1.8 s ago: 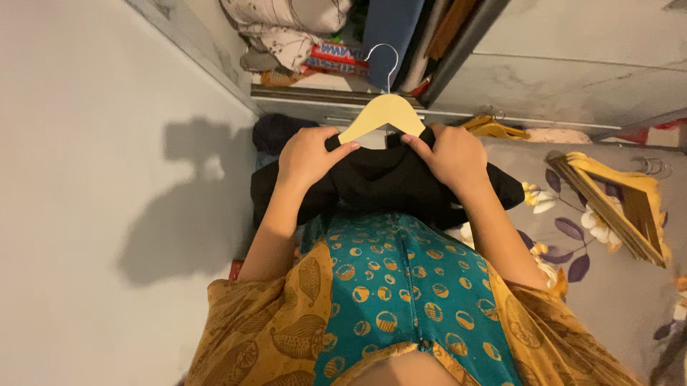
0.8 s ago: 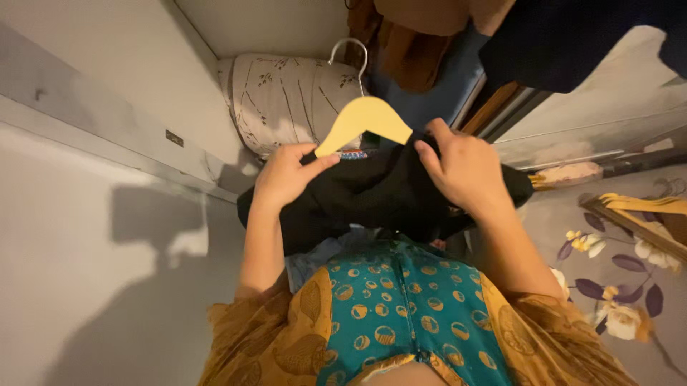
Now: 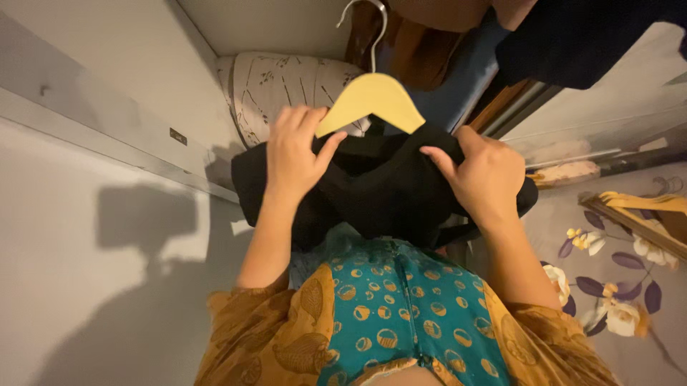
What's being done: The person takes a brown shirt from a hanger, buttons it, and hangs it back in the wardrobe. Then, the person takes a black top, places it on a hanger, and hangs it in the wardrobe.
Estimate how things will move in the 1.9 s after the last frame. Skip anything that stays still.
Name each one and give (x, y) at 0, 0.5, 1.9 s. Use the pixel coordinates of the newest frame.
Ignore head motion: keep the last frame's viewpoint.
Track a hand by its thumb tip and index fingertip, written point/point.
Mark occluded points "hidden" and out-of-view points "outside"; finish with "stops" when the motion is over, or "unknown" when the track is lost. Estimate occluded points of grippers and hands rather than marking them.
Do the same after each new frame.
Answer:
black top: (381, 193) (427, 198) outside
light wooden hanger: (374, 95) (404, 105) outside
left hand: (342, 132)/(324, 112) (378, 137)/(361, 119) outside
right hand: (422, 151)/(461, 144) (480, 168)/(509, 150) outside

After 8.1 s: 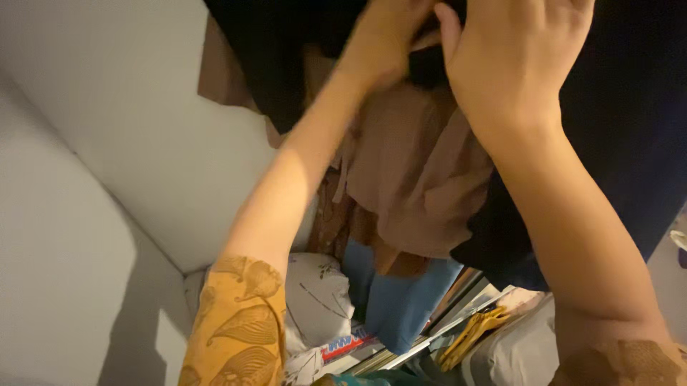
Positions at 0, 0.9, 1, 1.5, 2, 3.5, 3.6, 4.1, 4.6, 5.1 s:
left hand: (438, 38)/(438, 0) (376, 84)/(340, 40) (364, 96)/(325, 56) (314, 186)/(265, 157) (309, 280)/(251, 261) outside outside outside outside outside
right hand: (459, 29)/outside (401, 85)/(446, 34) (390, 98)/(431, 48) (324, 180)/(355, 138) (318, 274)/(341, 225) outside outside outside outside outside

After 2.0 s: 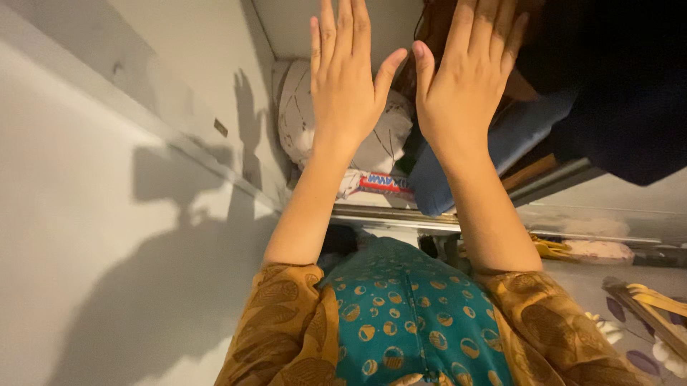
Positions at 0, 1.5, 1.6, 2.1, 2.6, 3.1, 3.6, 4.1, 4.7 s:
left hand: (402, 49)/outside (381, 253)/(350, 219) (380, 260)/(348, 227) (380, 271)/(352, 237) (377, 285)/(350, 252) (380, 319)/(350, 284) (389, 333)/(359, 299) (392, 336)/(365, 300) (431, 338)/(410, 295)
right hand: (415, 45)/outside (387, 249)/(410, 214) (386, 257)/(409, 222) (386, 269)/(407, 236) (387, 282)/(408, 248) (390, 312)/(409, 273) (406, 326)/(427, 288) (402, 330)/(425, 294) (435, 335)/(468, 307)

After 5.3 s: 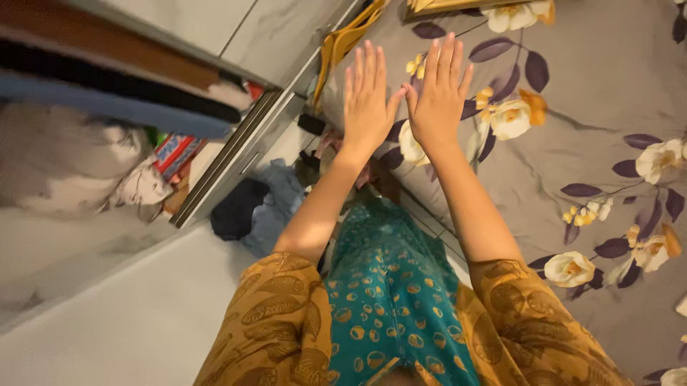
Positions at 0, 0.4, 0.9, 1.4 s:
stack of wooden hangers: (456, 5) (456, 5) outside outside
left hand: (402, 91)/(377, 48) (450, 51)/(438, 3) (454, 39)/outside (433, 43)/outside
right hand: (403, 86)/(436, 42) (445, 37)/outside (468, 14)/(468, 15) (462, 42)/(463, 28)

